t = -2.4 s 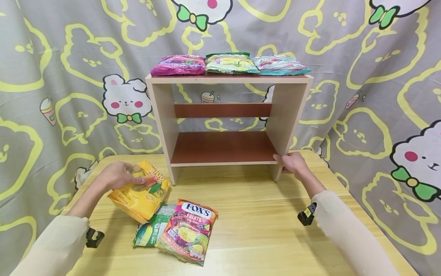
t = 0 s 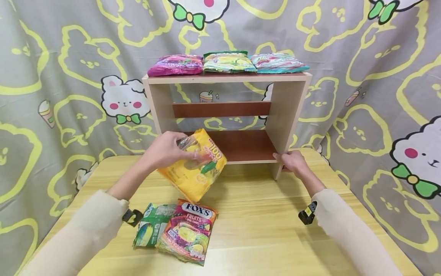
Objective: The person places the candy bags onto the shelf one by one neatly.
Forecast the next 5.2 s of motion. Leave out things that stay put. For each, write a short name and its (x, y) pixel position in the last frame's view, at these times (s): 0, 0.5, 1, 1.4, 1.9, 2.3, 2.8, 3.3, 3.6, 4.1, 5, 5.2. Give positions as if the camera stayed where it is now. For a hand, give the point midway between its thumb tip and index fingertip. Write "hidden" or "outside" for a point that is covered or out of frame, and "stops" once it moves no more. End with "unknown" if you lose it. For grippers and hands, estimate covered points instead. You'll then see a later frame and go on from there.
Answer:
yellow mango candy bag: (194, 166) (210, 146) (219, 144) (222, 144) (224, 144) (227, 143) (229, 144) (230, 144) (229, 143) (228, 143) (250, 139) (253, 138)
left hand: (194, 153) (198, 132) (206, 133) (208, 138) (207, 139) (216, 141) (215, 141) (224, 139) (240, 147) (241, 154) (264, 149) (267, 148)

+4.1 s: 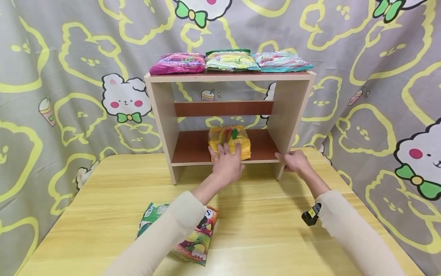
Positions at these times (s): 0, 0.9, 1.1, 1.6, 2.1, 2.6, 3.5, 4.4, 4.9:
yellow mango candy bag: (229, 142) (252, 138) (255, 137) stops
left hand: (243, 154) (266, 149) (269, 148) (274, 146) (274, 147) (271, 146) (239, 143) (199, 180) (191, 200)

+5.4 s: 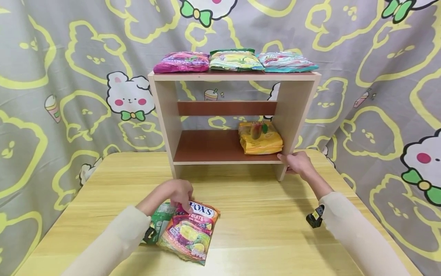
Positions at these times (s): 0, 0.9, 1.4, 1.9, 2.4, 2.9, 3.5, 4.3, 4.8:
pink and orange Fox's Fruits candy bag: (190, 231) (197, 214) (197, 212) (197, 212) (197, 212) (199, 210) (202, 205) (203, 205) (203, 201)
left hand: (190, 209) (198, 192) (201, 189) (194, 192) (193, 203) (195, 201) (201, 191) (205, 193) (207, 190)

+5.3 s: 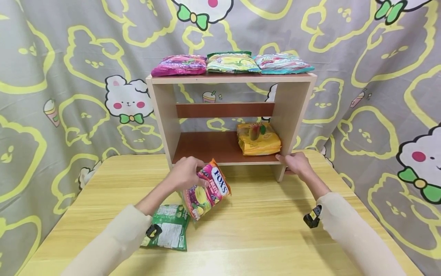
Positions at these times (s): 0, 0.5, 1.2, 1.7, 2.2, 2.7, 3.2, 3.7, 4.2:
pink and orange Fox's Fruits candy bag: (204, 191) (211, 163) (210, 150) (213, 150) (214, 150) (215, 151) (215, 150) (214, 150) (215, 147)
left hand: (209, 179) (210, 152) (204, 142) (206, 146) (214, 149) (213, 153) (216, 152) (224, 157) (225, 153)

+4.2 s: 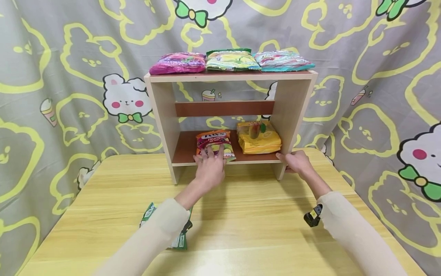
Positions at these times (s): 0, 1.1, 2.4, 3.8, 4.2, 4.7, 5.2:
pink and orange Fox's Fruits candy bag: (215, 146) hidden (223, 140) stops
green Fox's candy bag: (176, 238) (176, 238) (176, 238) (176, 238) (176, 238) (176, 238) (161, 226)

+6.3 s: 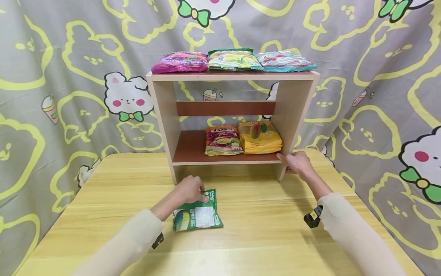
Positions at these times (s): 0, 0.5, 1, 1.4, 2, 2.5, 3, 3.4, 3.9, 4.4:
green Fox's candy bag: (196, 211) (209, 206) (209, 206) (206, 206) (206, 205) (207, 204) (213, 199) (217, 190) (214, 194) (212, 198)
left hand: (206, 199) (213, 198) (212, 199) (217, 202) (216, 213) (215, 210) (215, 209) (212, 198) (209, 185) (203, 187)

